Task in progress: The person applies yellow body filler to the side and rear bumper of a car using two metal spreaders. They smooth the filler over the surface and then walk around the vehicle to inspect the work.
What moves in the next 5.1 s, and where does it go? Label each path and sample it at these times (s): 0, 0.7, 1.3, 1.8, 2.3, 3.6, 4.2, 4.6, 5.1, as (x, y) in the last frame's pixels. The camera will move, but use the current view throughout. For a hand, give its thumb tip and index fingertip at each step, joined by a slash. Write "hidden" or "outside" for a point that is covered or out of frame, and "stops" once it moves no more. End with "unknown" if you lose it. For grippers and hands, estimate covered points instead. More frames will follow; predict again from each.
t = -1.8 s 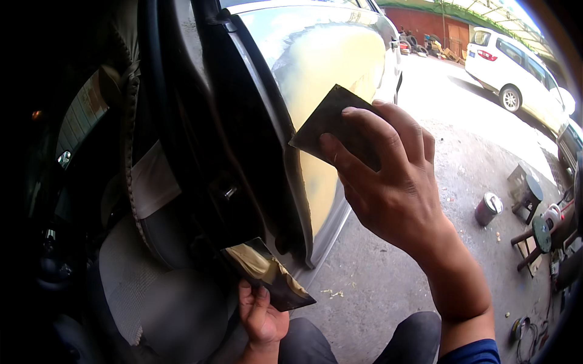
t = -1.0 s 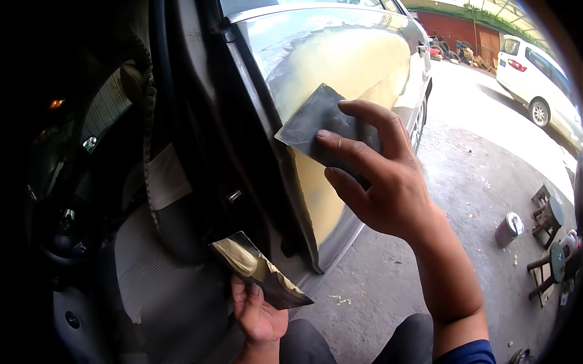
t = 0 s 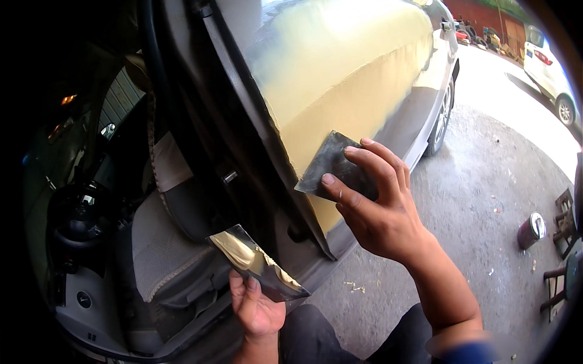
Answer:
long metal spreader (filler palette): (259, 265) (269, 265) (266, 271) (273, 271) (266, 273) (564, 247) hidden hidden hidden
shorter metal spreader (applicator): (335, 168) (353, 234) (329, 142) (351, 236) (329, 151) hidden hidden hidden hidden
left hand: (254, 282)/(244, 252) (265, 284)/(258, 258) (262, 289)/(252, 259) (269, 287)/(261, 263) (263, 292)/(250, 262) (562, 256)/(551, 241) unknown
right hand: (355, 200)/(331, 183) (363, 258)/(349, 243) (349, 183)/(321, 157) (360, 268)/(344, 247) (348, 194)/(323, 165) unknown

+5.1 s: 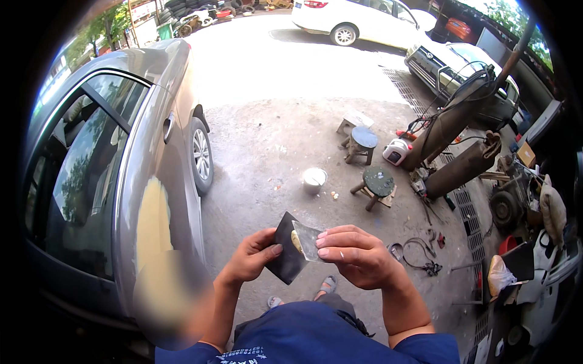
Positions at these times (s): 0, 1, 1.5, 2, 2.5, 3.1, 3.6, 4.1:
long metal spreader (filler palette): (286, 249) (322, 173) (282, 191) (334, 276) (347, 280) (339, 238) (336, 182) (349, 192)
shorter metal spreader (applicator): (310, 242) (350, 181) (313, 174) (357, 254) (372, 262) (367, 229) (365, 188) (376, 198)
left hand: (279, 247)/(288, 231) (319, 179)/(315, 171) (286, 197)/(275, 192) (355, 292)/(342, 291) (492, 360)/(492, 362) outside (314, 341)/(289, 351) (411, 304)/(410, 303)
right hand: (337, 255)/(323, 254) (354, 188)/(348, 175) (320, 173)/(308, 163) (349, 256)/(346, 257) (364, 262)/(364, 261) (359, 226)/(358, 226) (358, 180)/(356, 181) (371, 192)/(371, 191)

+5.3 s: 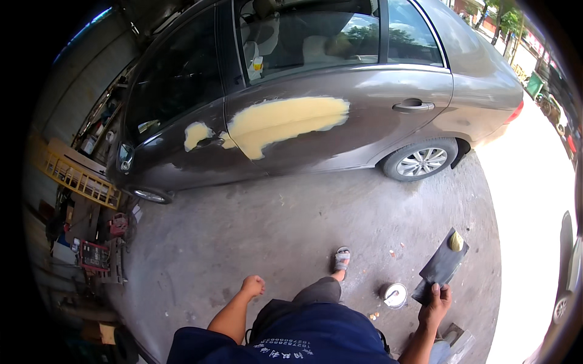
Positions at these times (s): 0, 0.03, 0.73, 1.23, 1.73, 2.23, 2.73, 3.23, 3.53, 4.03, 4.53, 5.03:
long metal spreader (filler palette): (445, 258) (448, 252) (497, 195) (533, 163) (539, 146) (546, 153) (539, 127) (526, 99) (515, 80) (488, 56) (457, 30) (423, 11)
shorter metal spreader (applicator): (425, 290) (429, 285) (487, 217) (529, 181) (536, 159) (547, 162) (543, 135) (530, 107) (520, 87) (494, 62) (462, 34) (428, 13)
left hand: (262, 284)/(264, 286) (265, 281)/(267, 283) (339, 203)/(339, 199) (421, 190)/(418, 194) (490, 146)/(488, 148) (526, 148)/(524, 149) (526, 130)/(525, 131) (513, 103)/(510, 100) (502, 72)/(500, 70) (479, 47)/(476, 45) (459, 30)/(457, 29) (430, 17)/(429, 16)
right hand: (436, 286)/(436, 287) (440, 280)/(440, 281) (496, 211)/(493, 213) (531, 172)/(527, 176) (540, 155)/(539, 157) (547, 160)/(547, 162) (543, 134)/(542, 135) (530, 105)/(530, 106) (519, 86)/(520, 87) (494, 61)/(493, 61) (462, 35)/(462, 35) (429, 15)/(429, 16)

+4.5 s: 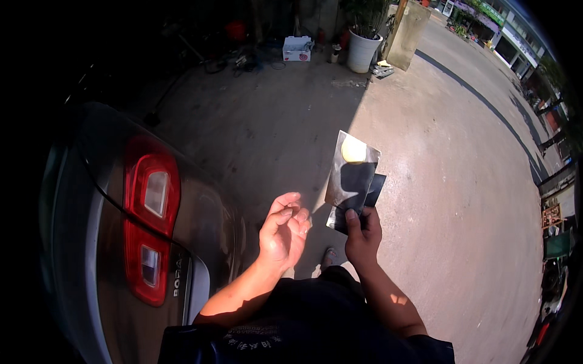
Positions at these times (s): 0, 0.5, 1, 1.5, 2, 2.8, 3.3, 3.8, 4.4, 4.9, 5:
long metal spreader (filler palette): (353, 173) (261, 52) (227, 33) (196, 44) (171, 56) (150, 64) (124, 91) (132, 118) (138, 121) (150, 123) (154, 123)
shorter metal spreader (applicator): (364, 200) (283, 55) (241, 33) (209, 41) (200, 44) (153, 59) (150, 79) (152, 123) (147, 142) (142, 144) (142, 145)
left hand: (288, 209)/(295, 195) (250, 84)/(257, 77) (220, 49)/(221, 48) (197, 46)/(194, 47) (170, 57)/(168, 58) (151, 64)/(148, 65) (124, 90)/(122, 92) (131, 119)/(131, 120) (136, 123)/(136, 124) (148, 127)/(151, 127) (150, 127)/(155, 127)
right hand: (350, 212)/(352, 211) (275, 66)/(278, 68) (237, 38)/(239, 41) (212, 41)/(213, 42) (202, 43)/(201, 43) (157, 58)/(152, 59) (151, 78)/(150, 78) (153, 121)/(152, 124) (147, 140)/(146, 144) (143, 143)/(143, 144) (142, 143)/(143, 144)

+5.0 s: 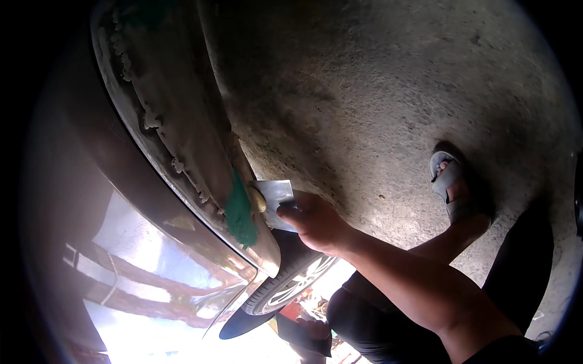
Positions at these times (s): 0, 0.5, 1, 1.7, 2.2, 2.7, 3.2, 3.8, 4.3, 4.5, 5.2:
long metal spreader (filler palette): (302, 334) (309, 334) (320, 339) (312, 338) (313, 339) (307, 335) (301, 334) (298, 332) (295, 328) (297, 329) (280, 300)
shorter metal spreader (applicator): (274, 204) (259, 203) (252, 214) (270, 238) (240, 190) (254, 234) (238, 181) (230, 169) (231, 144) (223, 165) (327, 270)
left hand: (286, 322)/(306, 321) (299, 328)/(309, 327) (306, 332)/(317, 327) (300, 334)/(315, 332) (300, 335)/(315, 334) (293, 331)/(307, 321) (285, 326)/(303, 325) (281, 322)/(298, 320) (283, 317)/(296, 328) (284, 317)/(298, 324) (288, 325)/(274, 299)
right hand: (278, 210)/(278, 213) (263, 219)/(258, 208) (263, 238)/(255, 215) (279, 262)/(276, 248) (245, 213)/(241, 200) (265, 250)/(260, 232) (244, 198)/(248, 204) (240, 185)/(240, 182) (241, 165)/(246, 175) (231, 199)/(230, 177) (339, 285)/(311, 266)

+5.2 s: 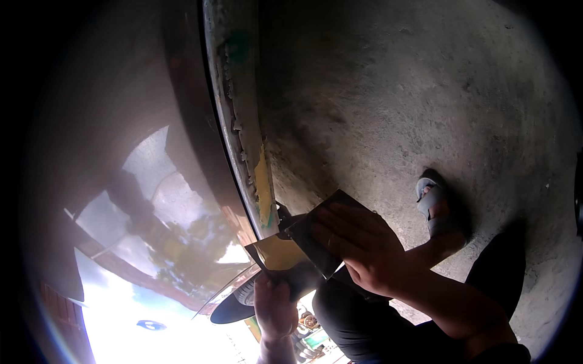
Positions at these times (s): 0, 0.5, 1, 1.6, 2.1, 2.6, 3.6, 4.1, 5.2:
long metal spreader (filler palette): (284, 264) (251, 256) (297, 300) (301, 305) (292, 300) (300, 304) (297, 299) (295, 297) (289, 298)
shorter metal spreader (applicator): (328, 233) (328, 225) (283, 145) (258, 154) (278, 116) (259, 131) (243, 180) (284, 96) (273, 116)
left hand: (287, 286)/(280, 263) (265, 288)/(250, 266) (290, 301)/(293, 285) (299, 297)/(299, 282) (291, 295)/(296, 301) (292, 287)/(296, 275) (291, 292)/(297, 286) (287, 295)/(297, 297) (280, 290)/(291, 293)
right hand: (334, 248)/(319, 226) (331, 238)/(311, 227) (294, 154)/(286, 159) (266, 171)/(263, 147) (284, 130)/(275, 138) (269, 155)/(264, 138) (242, 215)/(249, 177) (290, 116)/(283, 115) (277, 127)/(273, 139)

